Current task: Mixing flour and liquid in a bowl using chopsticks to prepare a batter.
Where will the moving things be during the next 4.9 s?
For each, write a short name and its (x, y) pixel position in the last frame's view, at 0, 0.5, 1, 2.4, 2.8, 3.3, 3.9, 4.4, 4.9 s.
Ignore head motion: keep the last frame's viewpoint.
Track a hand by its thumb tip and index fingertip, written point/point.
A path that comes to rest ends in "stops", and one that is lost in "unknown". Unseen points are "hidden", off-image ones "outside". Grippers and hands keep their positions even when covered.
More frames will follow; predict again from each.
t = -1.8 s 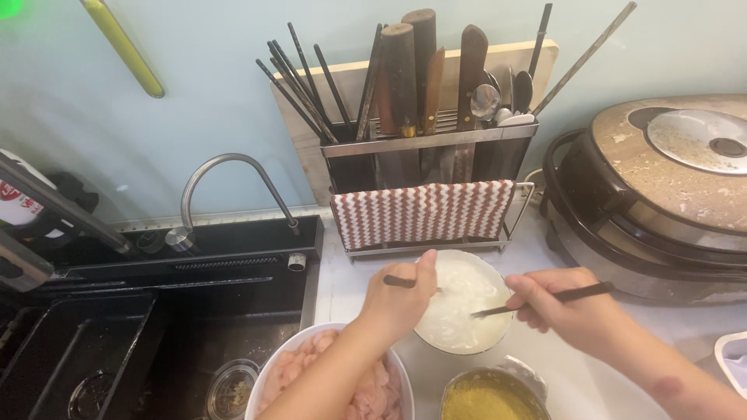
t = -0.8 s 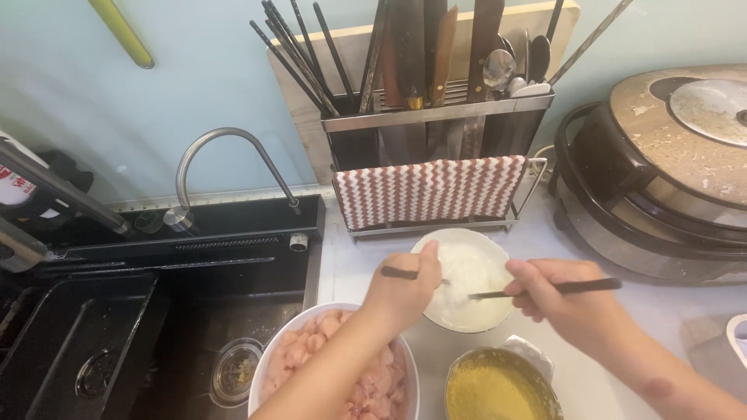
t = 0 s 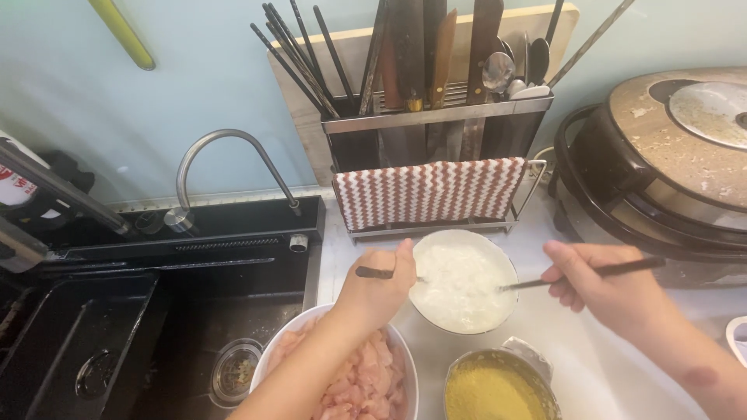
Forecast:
black chopstick: (390, 275) (418, 252) (391, 267) (419, 275) (411, 286) (397, 275) (425, 276) (400, 293) (418, 259)
black chopstick: (580, 275) (565, 255) (576, 257) (543, 292) (562, 289) (575, 262) (538, 278) (567, 296) (545, 250)
left hand: (410, 245)/(405, 285) (440, 221)/(430, 263) (410, 238)/(398, 273) (438, 244)/(437, 290) (432, 254)/(423, 299) (418, 246)/(404, 281) (447, 246)/(438, 284) (420, 265)/(414, 299) (434, 228)/(425, 268)
right hand: (551, 247)/(549, 276) (546, 228)/(536, 252) (559, 233)/(551, 259) (517, 270)/(508, 292) (539, 266)/(529, 285) (543, 240)/(545, 260) (507, 261)/(510, 281) (534, 269)/(533, 295) (523, 230)/(519, 250)

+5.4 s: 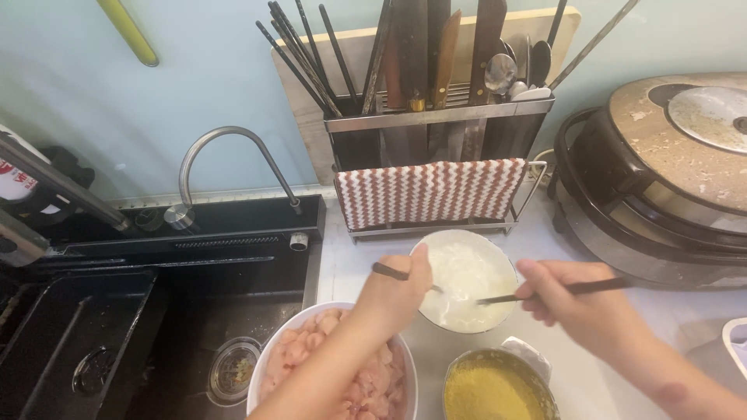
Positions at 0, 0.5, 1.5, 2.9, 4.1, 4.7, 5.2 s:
black chopstick: (405, 276) (403, 248) (416, 254) (429, 251) (390, 266) (410, 284) (416, 274)
black chopstick: (553, 292) (553, 242) (547, 258) (527, 262) (577, 265) (544, 269) (565, 261)
left hand: (424, 249)/(419, 290) (417, 220)/(411, 256) (435, 225)/(427, 261) (445, 221)/(444, 263) (410, 235)/(401, 274) (428, 257)/(414, 293) (439, 243)/(428, 283)
right hand: (523, 265)/(521, 293) (531, 220)/(527, 242) (516, 233)/(519, 262) (502, 246)/(499, 264) (548, 239)/(547, 267) (524, 252)/(521, 270) (547, 233)/(538, 260)

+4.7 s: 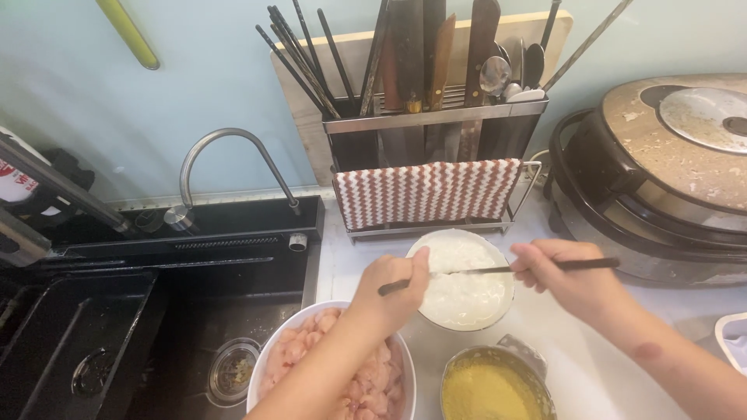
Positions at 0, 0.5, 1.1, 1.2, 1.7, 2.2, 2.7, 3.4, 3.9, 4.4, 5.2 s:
black chopstick: (407, 282) (413, 272) (393, 260) (396, 272) (438, 253) (386, 259) (399, 251) (409, 254) (427, 259) (402, 254) (430, 264)
black chopstick: (539, 267) (559, 258) (594, 234) (589, 261) (525, 255) (558, 263) (549, 225) (549, 227) (540, 263) (546, 250) (525, 237)
left hand: (425, 255)/(411, 291) (435, 241)/(424, 281) (414, 233)/(404, 266) (416, 243)/(407, 279) (457, 224)/(447, 260) (405, 234)/(400, 274) (414, 221)/(410, 258) (425, 226)/(415, 261) (445, 230)/(436, 271) (418, 224)/(410, 263) (449, 238)/(431, 271)
right hand: (520, 250)/(516, 269) (542, 231)/(533, 258) (574, 207)/(573, 237) (567, 228)/(568, 266) (502, 234)/(500, 256) (530, 232)/(536, 271) (534, 198)/(530, 223) (533, 200)/(530, 226) (522, 238)/(513, 263) (529, 224)/(528, 255) (503, 218)/(500, 237)

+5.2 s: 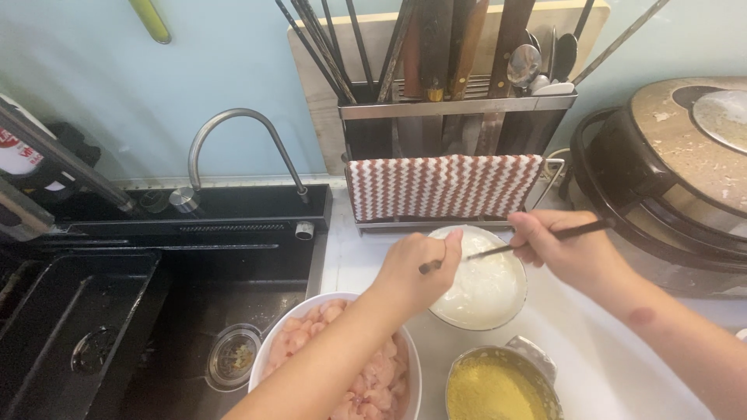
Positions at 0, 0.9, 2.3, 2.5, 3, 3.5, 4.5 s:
black chopstick: (439, 264) (417, 242) (435, 262) (406, 253) (440, 274) (387, 267) (392, 271)
black chopstick: (537, 240) (557, 241) (539, 253) (573, 236) (538, 281) (587, 269) (597, 273)
left hand: (459, 238)/(439, 271) (432, 212)/(423, 249) (452, 233)/(440, 270) (424, 225)/(415, 260) (457, 244)/(448, 282) (409, 235)/(401, 271) (413, 240)/(404, 281)
right hand: (516, 220)/(511, 239) (539, 216)/(534, 243) (519, 232)/(511, 246) (557, 211)/(549, 232) (513, 258)/(512, 285) (565, 236)/(566, 269) (582, 239)/(581, 271)

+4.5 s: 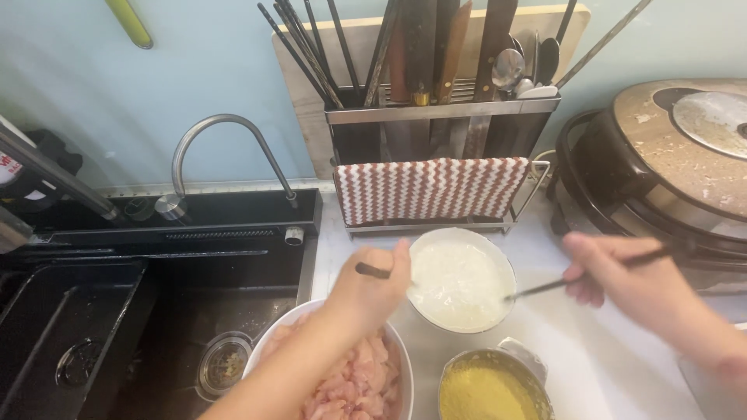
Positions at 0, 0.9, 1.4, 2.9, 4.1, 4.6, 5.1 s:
black chopstick: (386, 275) (418, 275) (386, 265) (381, 260) (411, 246) (494, 244) (456, 211)
black chopstick: (588, 274) (537, 283) (574, 272) (596, 241) (547, 244) (517, 249) (468, 213)
left hand: (407, 244)/(398, 285) (442, 256)/(431, 276) (407, 236)/(399, 275) (402, 231)/(390, 266) (428, 218)/(418, 252) (486, 282)/(475, 262) (407, 261)/(405, 268)
right hand: (573, 240)/(572, 272) (515, 260)/(509, 284) (550, 240)/(554, 274) (571, 208)/(576, 245) (531, 221)/(525, 243) (465, 243)/(480, 242) (436, 190)/(451, 209)

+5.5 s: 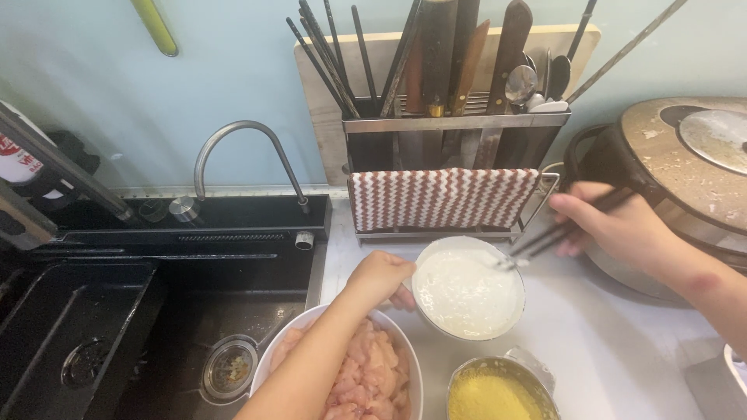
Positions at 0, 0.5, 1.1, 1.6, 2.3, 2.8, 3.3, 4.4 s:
black chopstick: (558, 229) (522, 290) (487, 264) (418, 273) (401, 274) (395, 258) (433, 261) (388, 288)
black chopstick: (567, 233) (532, 300) (514, 267) (567, 279) (579, 295) (583, 260) (533, 256) (595, 295)
left hand: (413, 265)/(417, 275) (414, 267)/(420, 274) (482, 293)/(464, 287) (443, 251)/(429, 287) (431, 260)/(421, 295) (420, 235)/(410, 265) (457, 236)/(444, 275) (419, 264)/(413, 301)
right hand: (554, 196)/(559, 224) (504, 275)/(513, 294) (460, 277)/(481, 260) (531, 258)/(553, 291) (547, 270)/(555, 297) (552, 238)/(562, 266) (516, 239)/(517, 259) (574, 271)/(582, 294)

